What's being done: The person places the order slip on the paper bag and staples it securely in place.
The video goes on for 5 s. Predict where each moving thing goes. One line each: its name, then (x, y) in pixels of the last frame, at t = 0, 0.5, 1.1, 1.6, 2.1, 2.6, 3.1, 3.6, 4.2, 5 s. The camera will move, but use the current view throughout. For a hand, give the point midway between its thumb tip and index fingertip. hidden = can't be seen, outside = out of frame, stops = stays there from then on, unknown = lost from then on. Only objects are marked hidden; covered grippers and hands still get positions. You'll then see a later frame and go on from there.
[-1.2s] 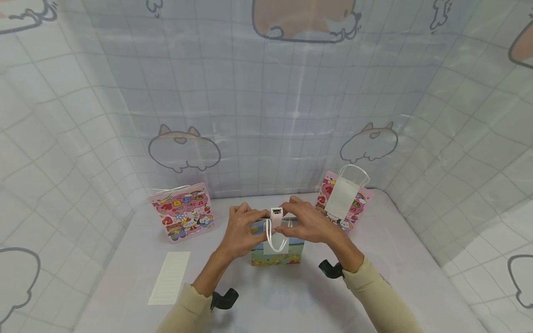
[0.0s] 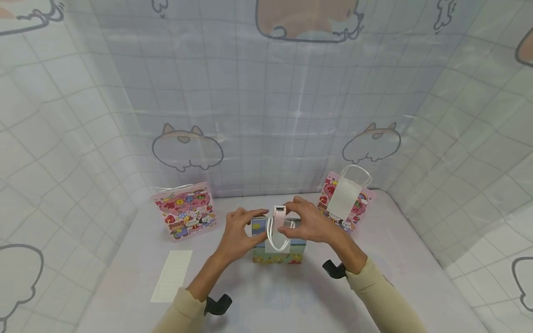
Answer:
small pink stapler: (280, 216) (285, 208) (312, 202) (323, 213) (322, 247) (321, 263) (321, 270) (324, 269) stops
blue landscape-print paper bag with slip: (278, 240) (279, 240) (279, 239) (279, 238) (272, 225) (269, 217) (269, 209) (269, 202) (268, 199) (267, 197)
left hand: (262, 225) (253, 232) (252, 234) (250, 234) (244, 224) (242, 214) (242, 208) (242, 202) (242, 198) (241, 196)
right hand: (273, 225) (275, 210) (303, 203) (315, 215) (314, 247) (313, 264) (312, 271) (316, 269) (318, 267) (318, 265)

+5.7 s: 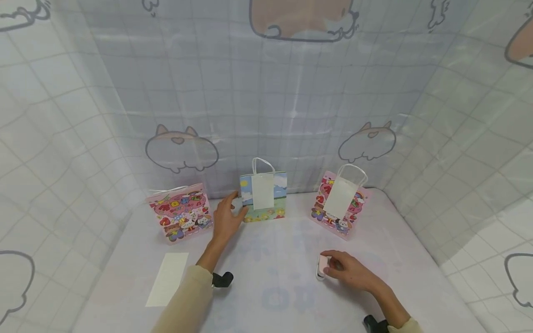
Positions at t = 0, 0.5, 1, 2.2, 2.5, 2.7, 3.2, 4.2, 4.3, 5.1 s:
pink cartoon-print paper bag: (182, 213) (182, 213) (182, 213) (182, 213) (182, 213) (182, 213) (183, 214) (183, 218) (184, 218) (195, 222)
white lined order slip: (167, 279) (167, 279) (167, 279) (167, 279) (167, 279) (167, 279) (172, 280) (175, 286) stops
left hand: (234, 200) (217, 219) (181, 246) (156, 262) (158, 264) (160, 262) (164, 262) stops
right hand: (315, 265) (311, 254) (278, 231) (209, 204) (204, 199) (203, 195) (193, 191) (190, 197) (189, 198) (203, 203)

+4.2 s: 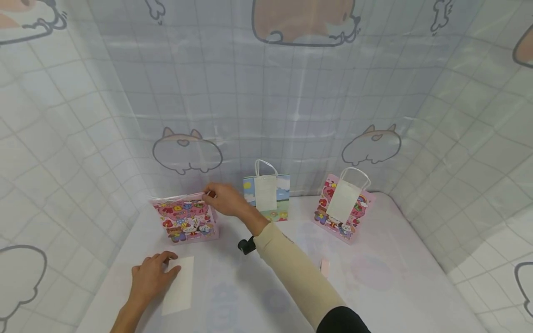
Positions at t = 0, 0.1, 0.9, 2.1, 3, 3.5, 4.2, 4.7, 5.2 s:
pink cartoon-print paper bag: (187, 218) (188, 218) (198, 222) (245, 234) (257, 239) (258, 240) stops
white lined order slip: (178, 285) (179, 286) (182, 285) (192, 281) (233, 263) (251, 245) (260, 239) stops
left hand: (167, 266) (167, 266) (170, 264) (184, 258) (216, 257) (233, 244) (243, 229) stops
right hand: (193, 198) (192, 199) (206, 204) (260, 217) (275, 222) stops

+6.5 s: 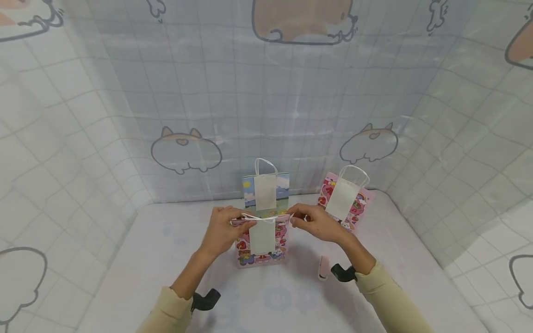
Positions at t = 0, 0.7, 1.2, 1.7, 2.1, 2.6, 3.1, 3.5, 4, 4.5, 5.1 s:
small pink stapler: (324, 268) (324, 268) (324, 268) (324, 268) (323, 270) (321, 275) (320, 277) (318, 276) (314, 260) (306, 224) (298, 211)
right hand: (282, 221) (312, 246) (319, 260) (320, 264) (321, 266) (317, 271) (316, 272) (312, 271) (306, 255) (297, 223) (288, 209)

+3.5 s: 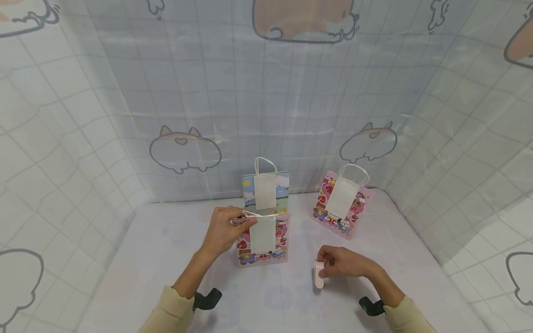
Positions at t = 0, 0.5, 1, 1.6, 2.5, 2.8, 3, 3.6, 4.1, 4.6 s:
small pink stapler: (319, 275) (314, 259) (306, 223) (298, 209) (270, 205) (266, 210) stops
right hand: (313, 270) (306, 254) (297, 222) (288, 208) (260, 204) (256, 209) (256, 210) (255, 212) stops

